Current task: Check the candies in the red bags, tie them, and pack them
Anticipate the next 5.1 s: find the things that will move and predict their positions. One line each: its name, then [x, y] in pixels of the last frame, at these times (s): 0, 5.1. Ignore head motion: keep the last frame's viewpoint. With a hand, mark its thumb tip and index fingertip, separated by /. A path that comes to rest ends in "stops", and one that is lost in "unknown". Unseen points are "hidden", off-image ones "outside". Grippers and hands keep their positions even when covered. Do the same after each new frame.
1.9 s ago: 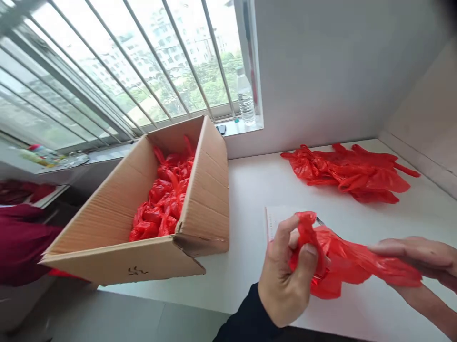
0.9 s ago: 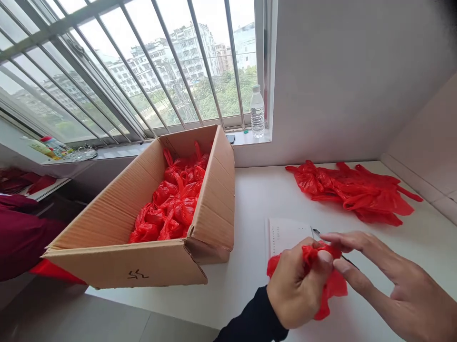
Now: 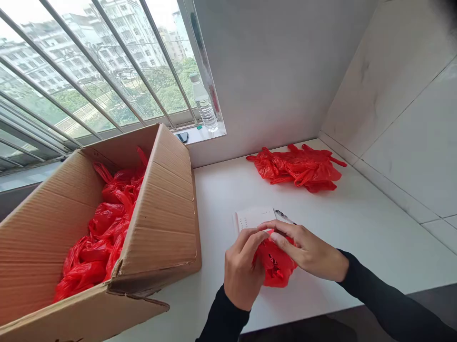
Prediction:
right hand: [272, 236]/[257, 233] [319, 193]/[314, 192]

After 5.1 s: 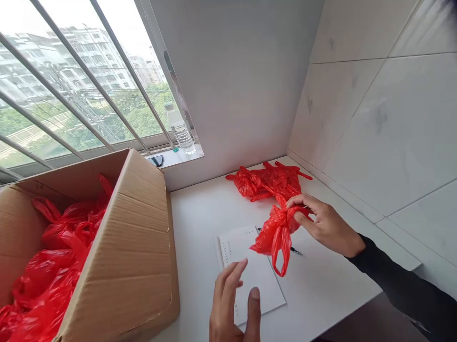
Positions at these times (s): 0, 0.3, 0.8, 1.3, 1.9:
red plastic candy bag: [276, 233] [260, 274] [268, 291] [269, 281] [267, 277]
right hand: [294, 211]/[289, 210] [282, 255]/[274, 257] [278, 284]/[270, 270] [291, 262]/[292, 265] [300, 287]/[290, 268]

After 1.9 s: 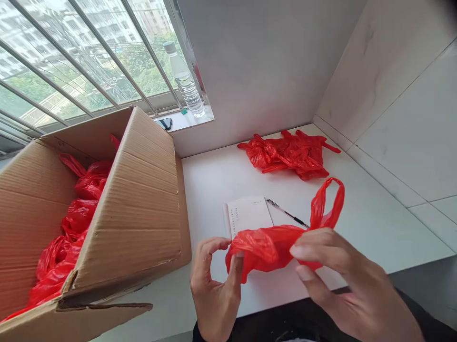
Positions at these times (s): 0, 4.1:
red plastic candy bag: [270, 247] [268, 273]
left hand: [235, 250]/[231, 247] [247, 285]/[239, 263]

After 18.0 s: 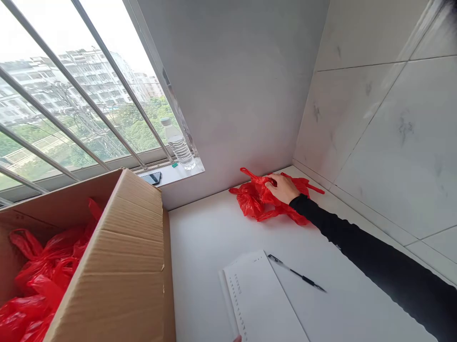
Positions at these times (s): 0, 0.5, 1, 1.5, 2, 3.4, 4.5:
red plastic candy bag: [268, 192] [272, 259] [288, 339] [301, 339] [300, 340] outside outside
right hand: [263, 182]/[264, 180] [283, 243]/[268, 242] [302, 312]/[284, 318] [327, 336]/[312, 311] [332, 313]/[326, 314] outside outside

